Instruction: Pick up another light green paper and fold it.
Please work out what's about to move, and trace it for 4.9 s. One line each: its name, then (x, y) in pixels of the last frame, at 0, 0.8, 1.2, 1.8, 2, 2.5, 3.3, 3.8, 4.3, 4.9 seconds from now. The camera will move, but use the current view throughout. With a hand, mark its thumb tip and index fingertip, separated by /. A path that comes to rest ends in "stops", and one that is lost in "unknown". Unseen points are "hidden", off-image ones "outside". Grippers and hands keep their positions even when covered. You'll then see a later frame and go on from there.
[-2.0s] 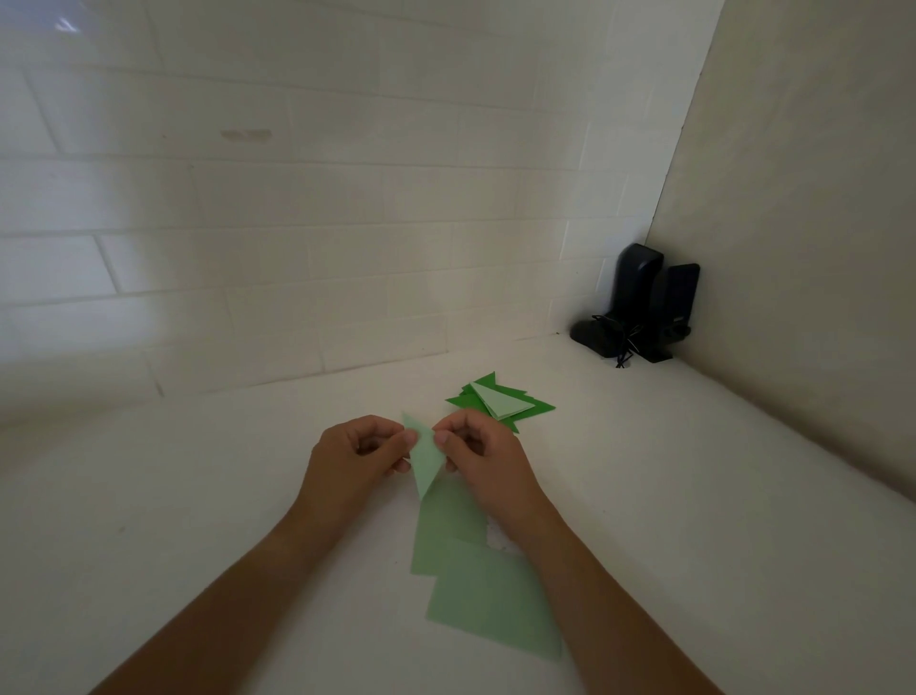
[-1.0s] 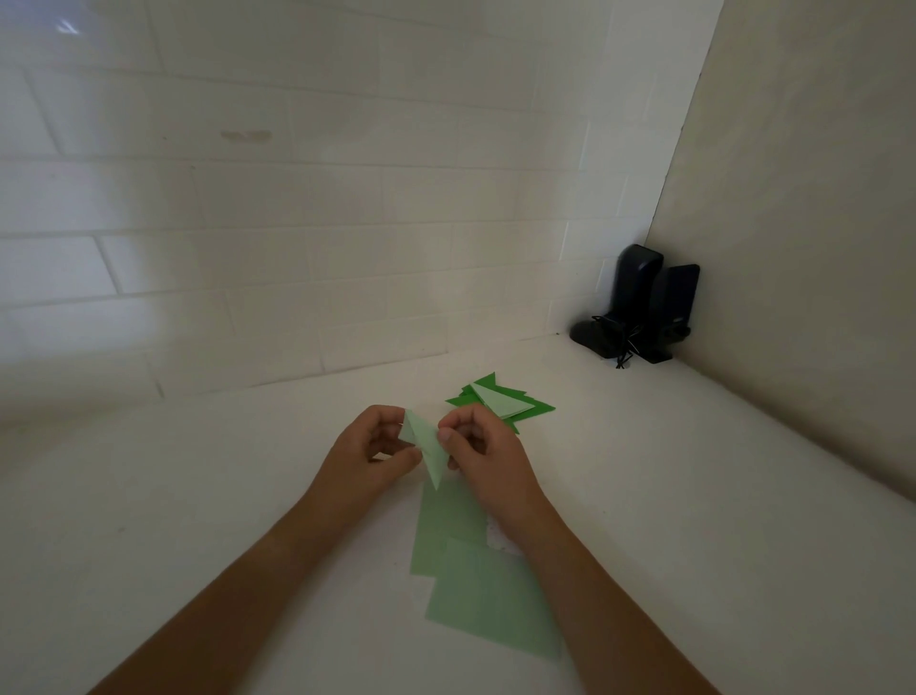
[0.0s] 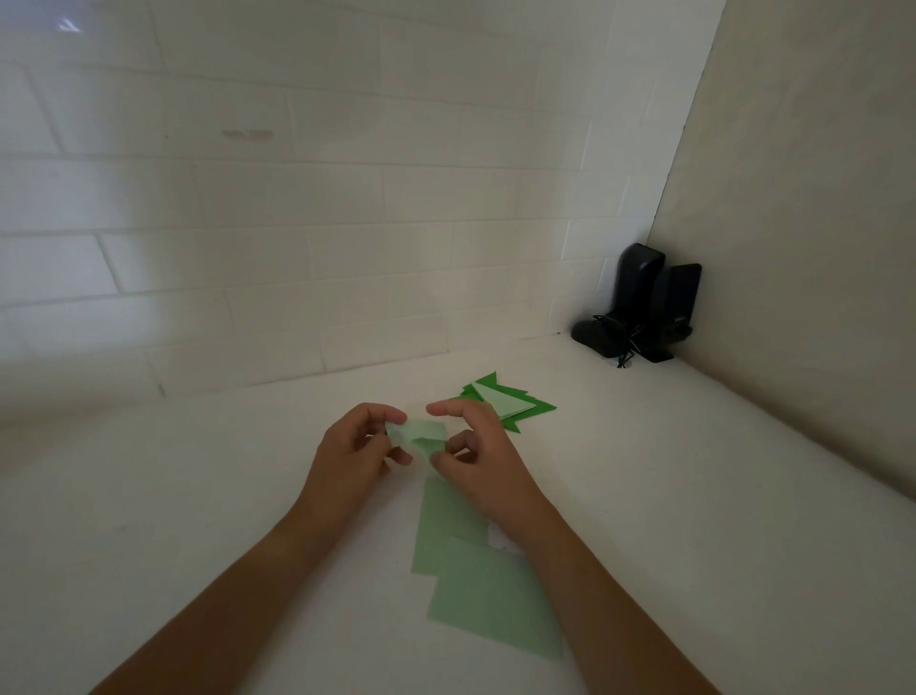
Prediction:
light green folded paper triangle: (421, 436) (414, 481) (423, 475) (432, 483) (429, 470) (427, 460) (422, 460) (422, 478) (430, 481) (431, 478)
left hand: (379, 442)/(401, 426) (394, 451)/(406, 444) (406, 445)/(416, 446) (419, 453)/(417, 436) (413, 449)/(411, 432) (446, 496)/(412, 440) (396, 451)/(408, 420) (407, 447)/(422, 434) (409, 447)/(419, 441) (391, 446)/(414, 440)
right hand: (435, 454)/(429, 410) (406, 453)/(415, 443) (438, 430)/(437, 450) (426, 443)/(431, 446) (438, 436)/(440, 432) (442, 437)/(446, 438) (446, 440)/(446, 435) (439, 443)/(440, 428) (431, 455)/(429, 446) (433, 435)/(415, 448)

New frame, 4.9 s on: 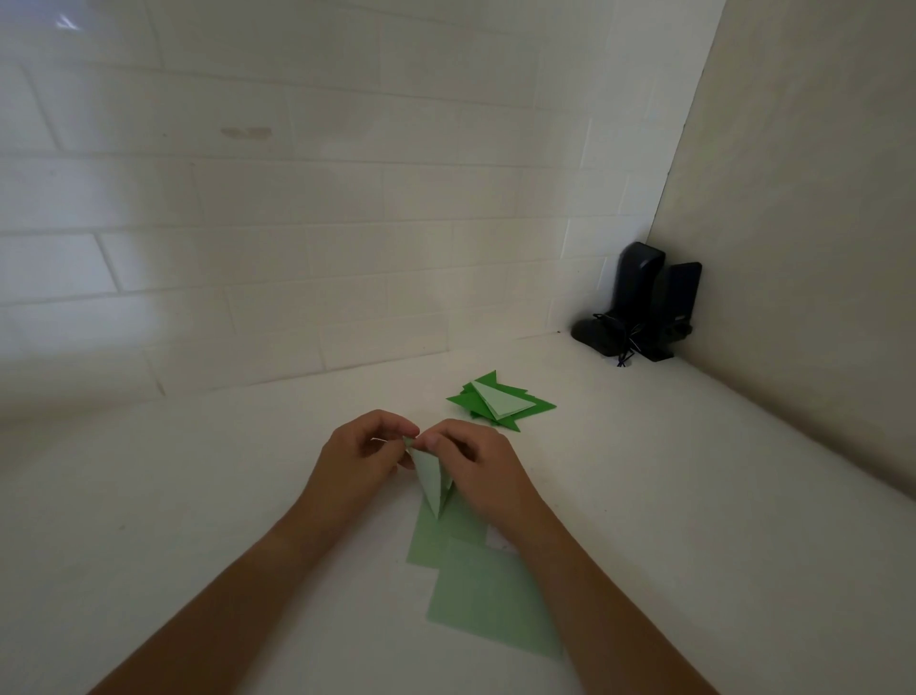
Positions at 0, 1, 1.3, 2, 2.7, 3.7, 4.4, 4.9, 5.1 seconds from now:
light green folded paper triangle: (431, 477) (432, 451) (433, 455) (435, 460) (432, 467) (434, 465) (414, 468) (424, 474) (425, 472)
left hand: (391, 445)/(413, 438) (405, 431)/(409, 430) (416, 445)/(417, 446) (417, 447)/(418, 456) (419, 447)/(416, 462) (420, 444)/(418, 458) (411, 434)/(411, 442) (417, 444)/(420, 449) (411, 436)/(415, 445)
right hand: (432, 434)/(414, 447) (436, 426)/(440, 438) (438, 430)/(443, 444) (434, 432)/(442, 446) (430, 437)/(438, 451) stops

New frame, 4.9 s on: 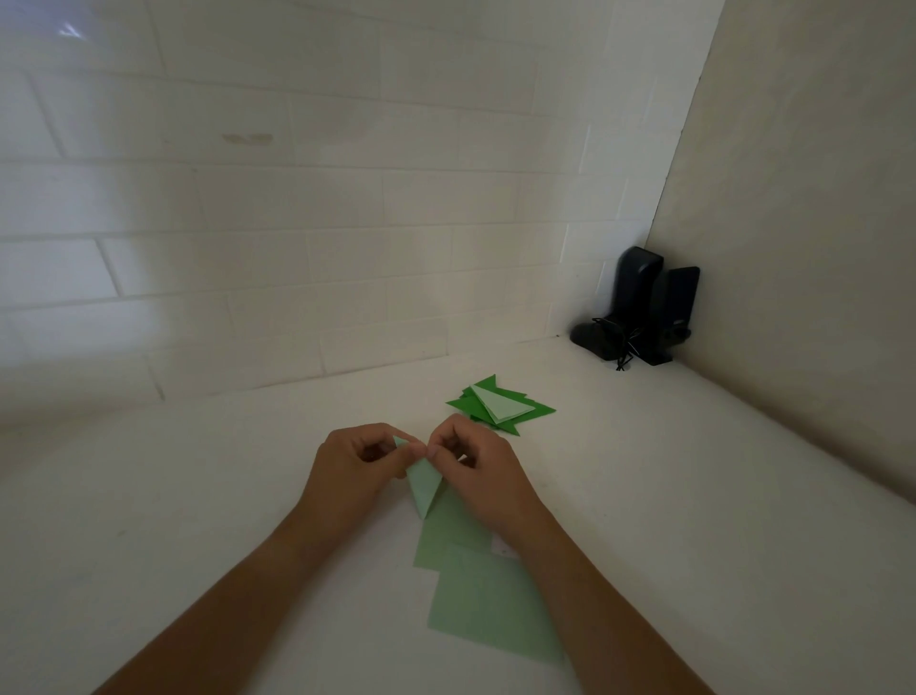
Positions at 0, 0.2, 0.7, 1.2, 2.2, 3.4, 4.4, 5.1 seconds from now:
light green folded paper triangle: (424, 479) (425, 476) (429, 485) (423, 469) (414, 444) (426, 491) (421, 482) (410, 462)
left hand: (417, 448)/(420, 454) (411, 440)/(414, 449) (416, 449)/(408, 462) (408, 435)/(398, 453) (391, 445)/(406, 433) (411, 447)/(412, 451) (416, 440)/(418, 451) (406, 436)/(388, 464)

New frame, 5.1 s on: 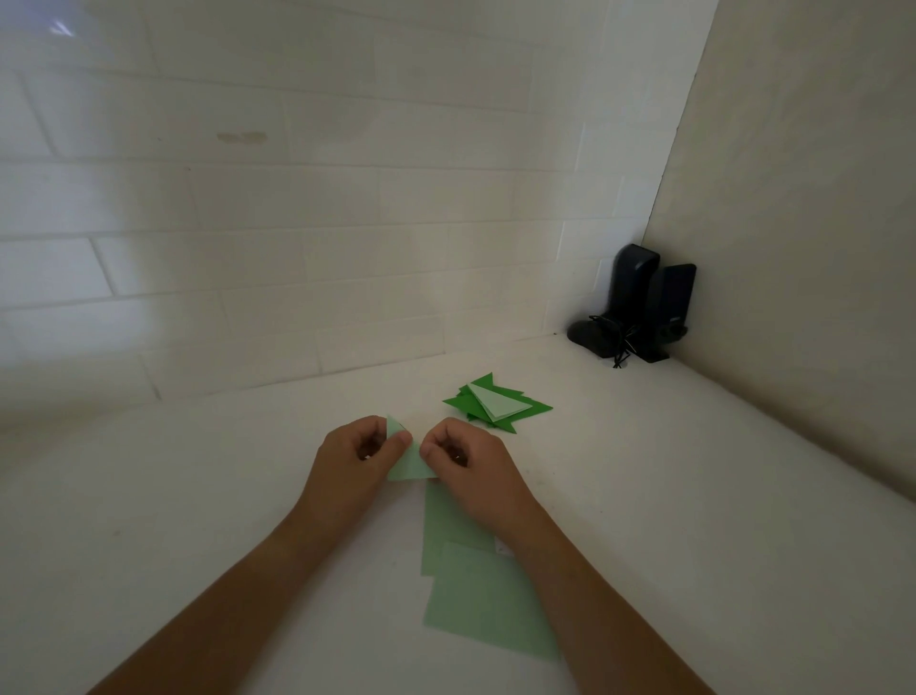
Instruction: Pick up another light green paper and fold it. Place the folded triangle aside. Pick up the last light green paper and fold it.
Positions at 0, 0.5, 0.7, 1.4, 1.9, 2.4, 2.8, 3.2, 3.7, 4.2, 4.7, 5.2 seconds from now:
light green folded paper triangle: (406, 460) (398, 447) (397, 439) (383, 431) (394, 436) (482, 386) (487, 394) stops
light green paper sheet: (459, 526) (459, 526) (459, 526) (459, 526) (459, 526) (459, 526) (446, 505) (430, 492) (430, 462) (433, 465) (403, 472) (405, 472)
left hand: (402, 434)/(385, 462) (400, 439)/(405, 455) (414, 436)/(414, 450) (394, 426)/(397, 435) (407, 434)/(402, 453) (453, 493)/(448, 467) (446, 496)/(442, 434) (396, 454)/(404, 425) (397, 429)/(397, 448) (390, 426)/(398, 454) (379, 412)/(405, 420) (405, 438)/(385, 426)
right hand: (425, 446)/(426, 458) (426, 445)/(426, 458) (427, 443)/(429, 456) (433, 443)/(430, 455) (437, 441)/(433, 446) (495, 423)/(490, 399) (475, 430)/(459, 416) (425, 450)/(418, 444) (426, 435)/(437, 449) (434, 432)/(441, 442) (424, 456)/(419, 443) (428, 449)/(420, 434)

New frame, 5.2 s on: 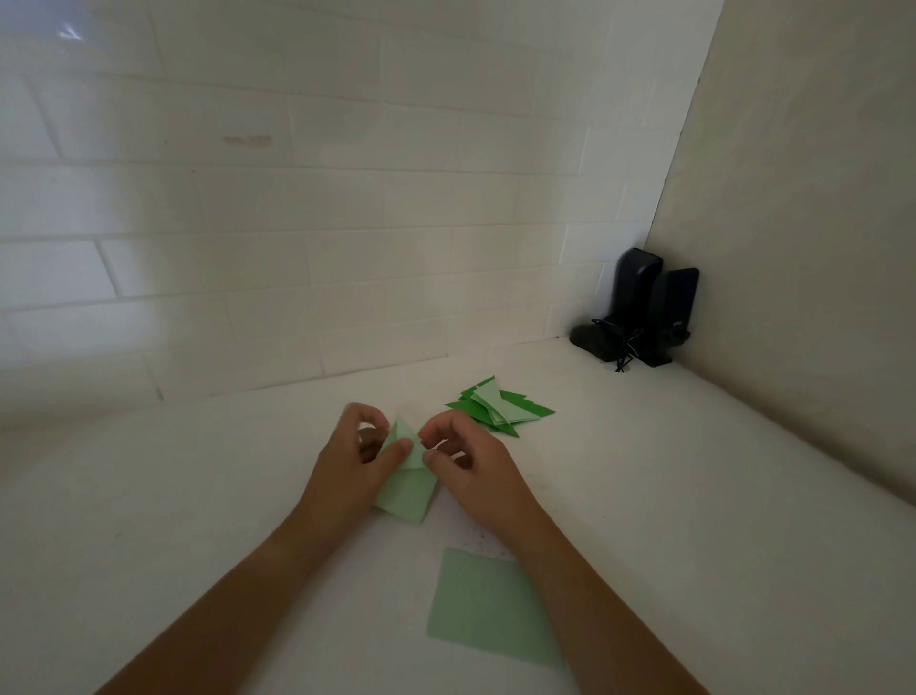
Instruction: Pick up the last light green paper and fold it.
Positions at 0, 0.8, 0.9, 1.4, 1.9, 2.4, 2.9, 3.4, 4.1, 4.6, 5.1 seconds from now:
light green paper sheet: (408, 476) (404, 423) (405, 422) (408, 424) (411, 435) (407, 458) (408, 474) (404, 477) (411, 475) (424, 475) (428, 472)
left hand: (407, 441)/(388, 429) (412, 448)/(407, 441) (413, 450)/(408, 441) (414, 449)/(405, 444) (404, 430)/(391, 422) (397, 444)/(414, 427) (419, 450)/(419, 441) (415, 448)/(419, 442) (414, 448)/(421, 438) (415, 451)/(421, 429) (414, 455)/(415, 435)
right hand: (430, 452)/(423, 437) (432, 441)/(431, 435) (432, 440)/(432, 439) (438, 439)/(439, 448) (434, 437)/(437, 454) (436, 436)/(436, 451) (436, 434)/(438, 450) (435, 432)/(442, 431) (444, 424)/(442, 440) (434, 427)/(442, 457) (428, 449)/(455, 466)

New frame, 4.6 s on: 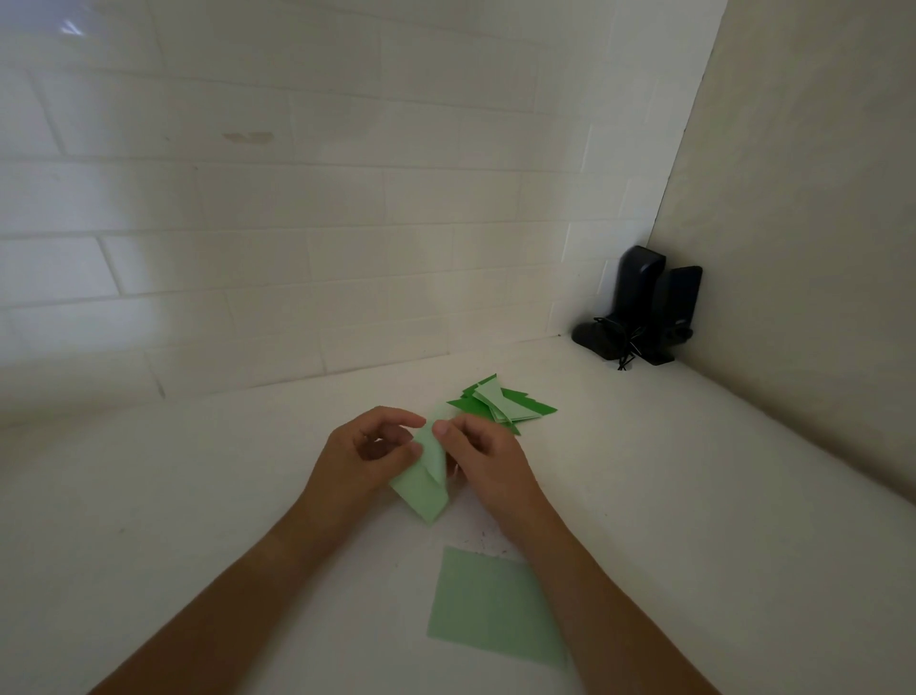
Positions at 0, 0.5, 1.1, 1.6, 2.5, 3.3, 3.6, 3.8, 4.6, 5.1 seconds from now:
light green paper sheet: (425, 473) (430, 470) (427, 486) (430, 495) (430, 496) (443, 491) (435, 483) (434, 476) (430, 467) (425, 457)
left hand: (416, 449)/(422, 426) (416, 452)/(416, 433) (416, 441)/(420, 439) (415, 437)/(422, 442) (411, 432)/(411, 454) (432, 465)/(432, 449) (425, 458)/(426, 451) (421, 453)/(423, 446) (414, 447)/(413, 440) (412, 443)/(410, 440)
right hand: (436, 425)/(444, 454) (430, 446)/(457, 464) (416, 450)/(431, 467) (419, 458)/(429, 475) (415, 466)/(420, 480) (446, 424)/(453, 446) (444, 423)/(445, 443) (439, 428)/(443, 452) (438, 433)/(439, 446) (434, 433)/(435, 442)

